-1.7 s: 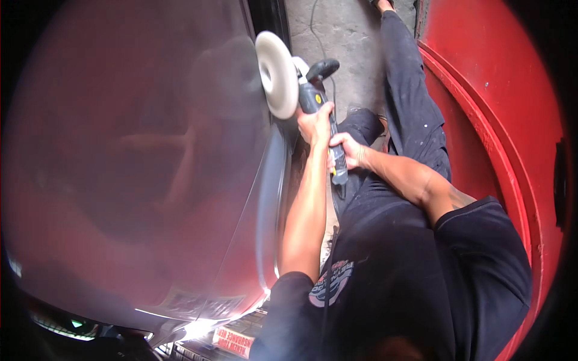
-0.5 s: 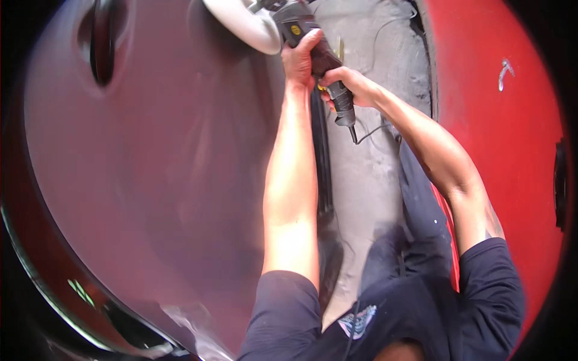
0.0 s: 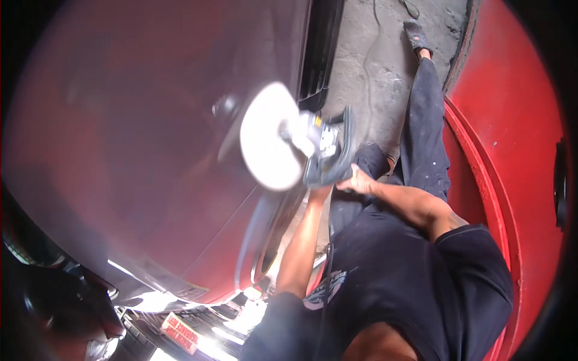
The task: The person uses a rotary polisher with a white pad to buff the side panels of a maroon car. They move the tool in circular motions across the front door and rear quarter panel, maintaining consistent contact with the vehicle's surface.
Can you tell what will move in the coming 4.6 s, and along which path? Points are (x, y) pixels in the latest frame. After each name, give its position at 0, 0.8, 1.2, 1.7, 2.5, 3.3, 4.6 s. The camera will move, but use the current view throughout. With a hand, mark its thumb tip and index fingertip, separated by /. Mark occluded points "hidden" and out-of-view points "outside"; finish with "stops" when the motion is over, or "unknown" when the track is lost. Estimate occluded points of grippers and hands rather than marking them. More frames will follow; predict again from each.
rotary polisher with white pad: (309, 143) hidden hidden (273, 164) outside outside (252, 249)
right hand: (338, 188)/(336, 176) outside outside (339, 177)/(336, 156) (356, 72)/(349, 61) (351, 58)/(340, 47) (355, 240)/(344, 206)

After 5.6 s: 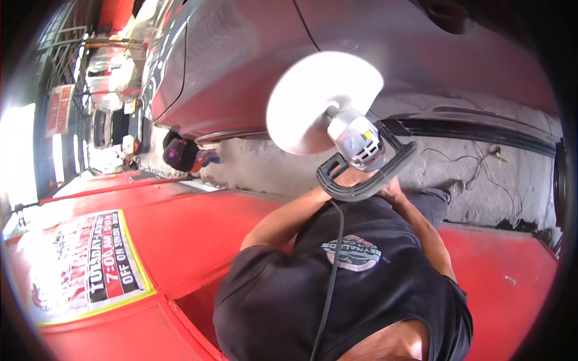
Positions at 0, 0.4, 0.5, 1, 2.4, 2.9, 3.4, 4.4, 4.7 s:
rotary polisher with white pad: (354, 140) (462, 137) (422, 132) (429, 138) (454, 141) (458, 130) (535, 149) hidden hidden
left hand: (378, 188)/(384, 172) (435, 180)/(441, 145) (402, 183)/(409, 152) (409, 174)/(414, 149) (446, 165)/(443, 146) (450, 168)/(454, 156) (532, 183)/(534, 171) (554, 191)/(557, 181) unknown
right hand: (374, 176)/(373, 171) (404, 172)/(404, 167) (382, 183)/(385, 182) (377, 171)/(377, 166) (400, 166)/(395, 158) (404, 162)/(411, 149) (492, 173)/(486, 170) (532, 189)/(525, 190) (550, 189)/(547, 190)

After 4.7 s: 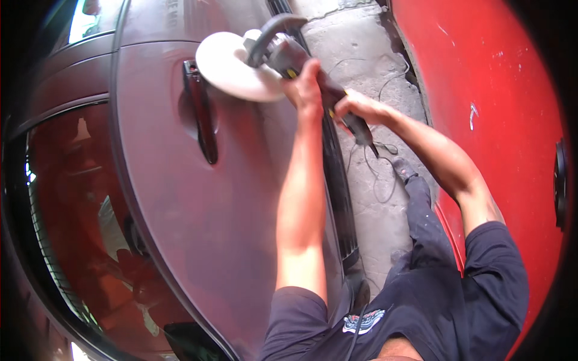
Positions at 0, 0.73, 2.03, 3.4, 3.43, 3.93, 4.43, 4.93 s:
rotary polisher with white pad: (282, 60) (234, 20) (331, 153) (348, 221) (348, 220) (324, 94) (354, 206) (355, 280)
left hand: (317, 64)/(310, 67) (261, 13)/(255, 15) (355, 166)/(340, 163) (370, 226)/(352, 221) (371, 229)/(352, 223) (339, 99)/(330, 103) (370, 217)/(354, 220) (373, 293)/(357, 291)
right hand: (343, 121)/(347, 128) (292, 64)/(298, 68) (360, 209)/(361, 217) (372, 259)/(374, 265) (373, 261)/(375, 267) (344, 130)/(342, 136) (371, 245)/(366, 251) (374, 319)/(370, 321)

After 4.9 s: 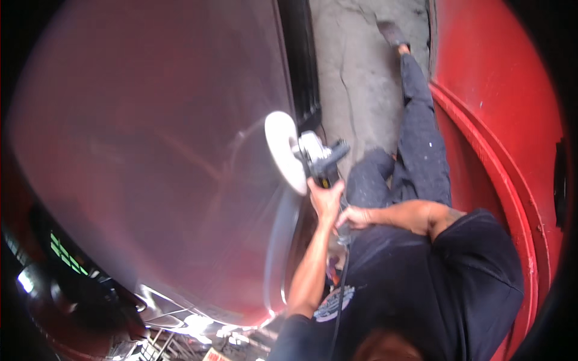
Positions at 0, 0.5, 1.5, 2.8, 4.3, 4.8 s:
rotary polisher with white pad: (314, 161) outside (213, 30) (163, 8) hidden hidden
left hand: (340, 182)/(315, 177) outside (307, 74)/(248, 36) (221, 29)/(163, 15) unknown
right hand: (338, 225)/(333, 227) (325, 35)/(316, 43) (344, 111)/(338, 100) (318, 67)/(291, 34) unknown

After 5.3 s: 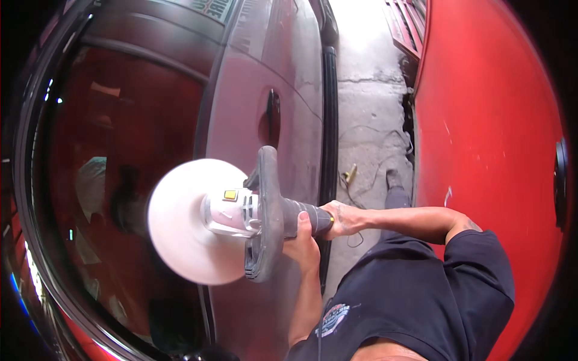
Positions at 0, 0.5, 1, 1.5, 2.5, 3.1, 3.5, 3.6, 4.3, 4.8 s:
rotary polisher with white pad: (244, 217) (285, 37) (277, 78) (291, 17) outside outside outside outside outside outside
left hand: (302, 213)/(273, 206) (320, 37)/(298, 41) (323, 60)/(316, 60) (324, 9)/(322, 14) outside outside outside outside outside outside
right hand: (329, 236)/(320, 226) (336, 86)/(333, 84) (340, 87)/(332, 85) (338, 31)/(339, 34) outside outside outside outside outside outside

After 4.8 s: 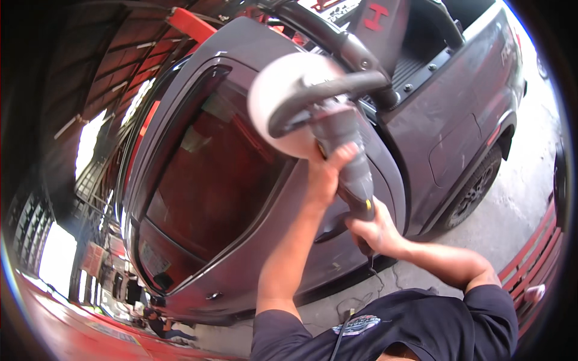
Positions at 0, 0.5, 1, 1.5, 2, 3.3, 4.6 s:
rotary polisher with white pad: (325, 117) (322, 109) (348, 211) (362, 214) (287, 273) (266, 281) (323, 266)
left hand: (349, 138)/(338, 118) (339, 97)/(320, 97) (369, 248)/(356, 220) (380, 249)/(374, 230) (308, 278)/(308, 266) (282, 289)/(279, 285) (329, 290)/(327, 282)
right hand: (350, 217)/(344, 196) (336, 159)/(334, 158) (384, 274)/(387, 272) (392, 283)/(392, 280) (354, 293)/(351, 280) (313, 301)/(310, 290) (357, 294)/(355, 288)

